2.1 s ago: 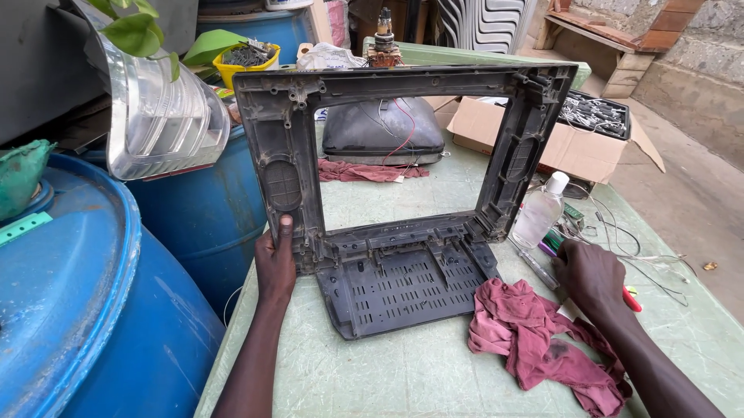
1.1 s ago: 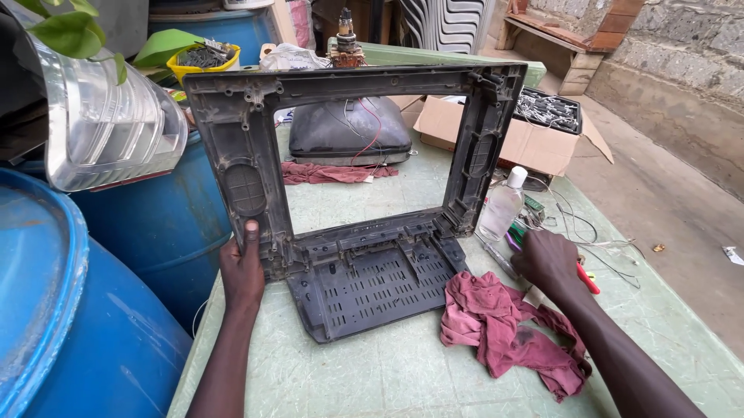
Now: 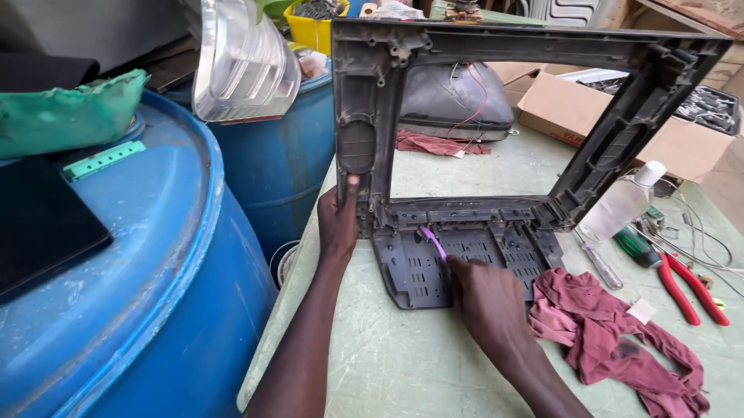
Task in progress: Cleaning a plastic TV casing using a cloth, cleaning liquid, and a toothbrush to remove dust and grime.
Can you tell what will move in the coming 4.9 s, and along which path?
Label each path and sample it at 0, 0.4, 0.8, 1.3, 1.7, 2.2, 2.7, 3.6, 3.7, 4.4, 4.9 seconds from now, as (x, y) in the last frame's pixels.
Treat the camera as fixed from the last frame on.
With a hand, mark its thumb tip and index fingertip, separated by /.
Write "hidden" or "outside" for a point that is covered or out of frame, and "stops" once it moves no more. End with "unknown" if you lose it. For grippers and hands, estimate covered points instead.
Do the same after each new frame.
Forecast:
purple toothbrush: (441, 251) (437, 254) (445, 258) (440, 255) (433, 270) (433, 255) (444, 282) (420, 278) (420, 267) (402, 261) (398, 267)
right hand: (453, 268)/(451, 273) (454, 278)/(447, 292) (459, 283)/(454, 296) (454, 293)/(449, 291) (446, 303)/(438, 296) (448, 281)/(442, 295) (464, 300)/(446, 286) (452, 306)/(430, 294) (442, 304)/(427, 299) (413, 289)/(407, 289) (407, 287)/(394, 283)

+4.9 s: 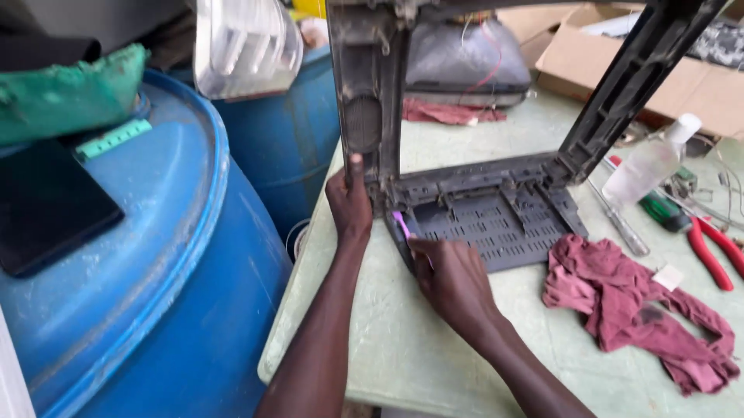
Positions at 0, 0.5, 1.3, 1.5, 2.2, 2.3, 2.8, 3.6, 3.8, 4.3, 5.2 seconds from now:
purple toothbrush: (408, 236) (408, 239) (422, 225) (427, 238) (434, 255) (425, 235) (460, 270) (432, 251) (444, 284) (470, 256) (500, 284)
right hand: (418, 256)/(405, 252) (421, 266)/(412, 260) (431, 254)/(419, 246) (435, 260)/(424, 255) (461, 277)/(435, 265) (454, 254)/(430, 243) (490, 287)/(464, 272) (452, 280)/(444, 280) (473, 323)/(449, 292) (513, 282)/(494, 268) (539, 317)/(524, 314)

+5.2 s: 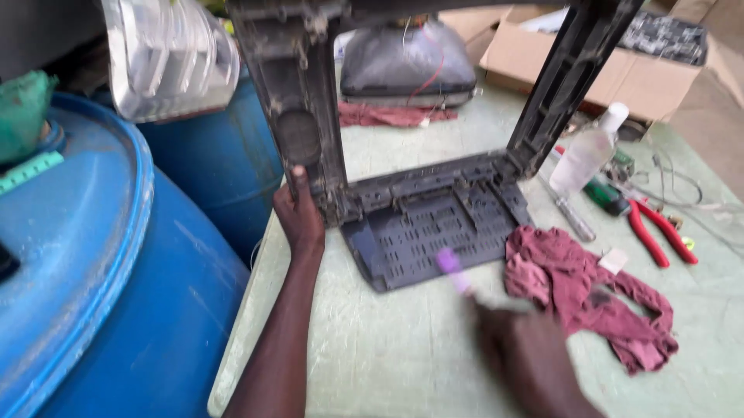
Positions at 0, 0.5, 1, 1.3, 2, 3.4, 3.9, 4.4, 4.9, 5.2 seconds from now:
black plastic TV casing: (432, 181) (429, 181) (428, 180) (430, 180) (431, 181) (445, 187) stops
purple toothbrush: (460, 283) (466, 292) (462, 260) (508, 225) (505, 209) (502, 222) (494, 216) (495, 215) (500, 249) (491, 233)
left hand: (299, 171)/(296, 205) (296, 169)/(293, 202) (296, 170)/(293, 206) (295, 172)/(299, 206) (293, 175)/(311, 208) (453, 198)/(439, 179) (440, 178)/(436, 178) stops
right hand: (499, 313)/(486, 311) (500, 323)/(483, 297) (489, 307)/(464, 281) (521, 255)/(508, 240) (507, 244)/(510, 242) (515, 251)/(513, 255) (513, 237)/(497, 234) (511, 238)/(497, 237) (518, 268)/(503, 260) (501, 267)/(501, 267)

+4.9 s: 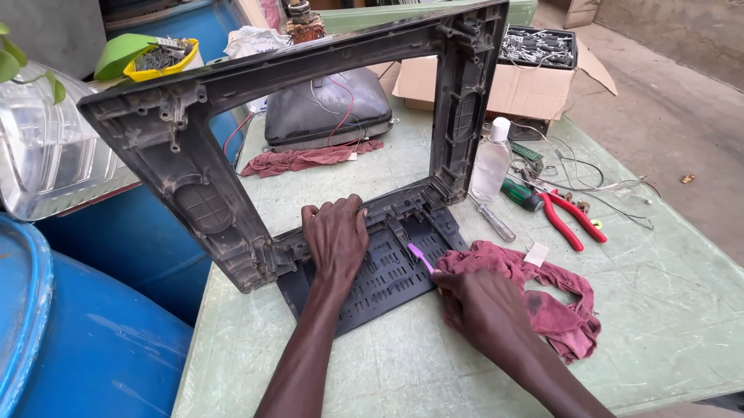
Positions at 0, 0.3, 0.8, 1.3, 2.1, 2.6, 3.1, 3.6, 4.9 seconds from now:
purple toothbrush: (428, 266) (418, 252) (435, 233) (402, 234) (401, 248) (398, 245) (396, 242) (395, 242) (477, 231)
left hand: (361, 209)/(359, 213) (362, 211)/(359, 209) (362, 212)/(359, 211) (362, 211)/(359, 211) (361, 209)/(358, 210) (363, 210)/(360, 209) (362, 210)/(359, 209) (362, 210)/(359, 207) (329, 217)/(355, 200)
right hand: (446, 282)/(433, 276) (432, 283)/(433, 283) (454, 270)/(442, 256) (418, 264)/(419, 266) (411, 273)/(415, 268) (407, 265)/(414, 261) (407, 265)/(412, 263) (408, 263)/(415, 269) (490, 254)/(479, 239)

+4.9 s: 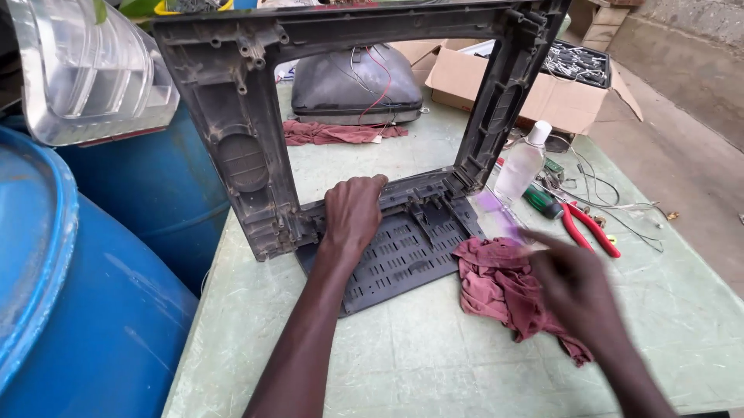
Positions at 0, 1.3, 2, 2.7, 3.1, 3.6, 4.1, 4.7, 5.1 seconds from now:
purple toothbrush: (511, 229) (557, 241) stops
maroon cleaning cloth with white tag: (511, 288) (524, 286) (468, 275) (448, 282) (460, 284) (442, 276) (437, 276) (438, 274) (443, 274)
left hand: (355, 197)/(382, 183) (377, 209)/(371, 196) (368, 195)/(367, 192) (364, 189)/(368, 190) (367, 199)/(360, 190) (350, 204)/(359, 206) (346, 202)/(356, 205) (352, 201)/(365, 199) (351, 200)/(364, 194)
right hand: (523, 253)/(510, 238) (428, 245)/(416, 240) (401, 319)/(373, 280) (390, 332)/(349, 289) (404, 341)/(368, 300) (360, 300)/(333, 272) (327, 267)/(326, 257) (339, 277)/(333, 243) (359, 288)/(348, 268)

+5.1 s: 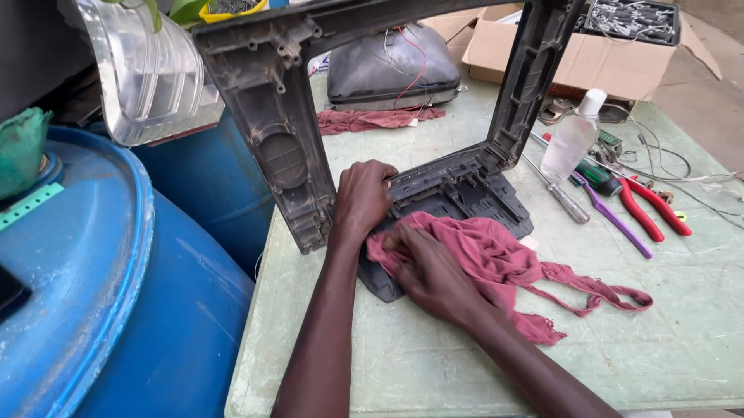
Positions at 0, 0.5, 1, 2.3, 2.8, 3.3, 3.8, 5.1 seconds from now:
maroon cleaning cloth with white tag: (482, 255) (482, 255) (507, 259) (507, 246) (516, 248) (542, 228) (597, 254) (606, 260)
left hand: (387, 184)/(399, 178) (385, 181)/(396, 171) (390, 183)/(393, 173) (391, 184)/(399, 187) (397, 185)/(393, 183) (411, 178)/(389, 198) (411, 183)/(398, 190) (412, 184)/(399, 188)
right hand: (397, 269)/(385, 250) (376, 254)/(371, 245) (429, 286)/(417, 261) (419, 255)/(404, 216) (459, 293)/(447, 261) (463, 233)/(467, 194) (566, 275)/(541, 246) (511, 239)/(508, 205)

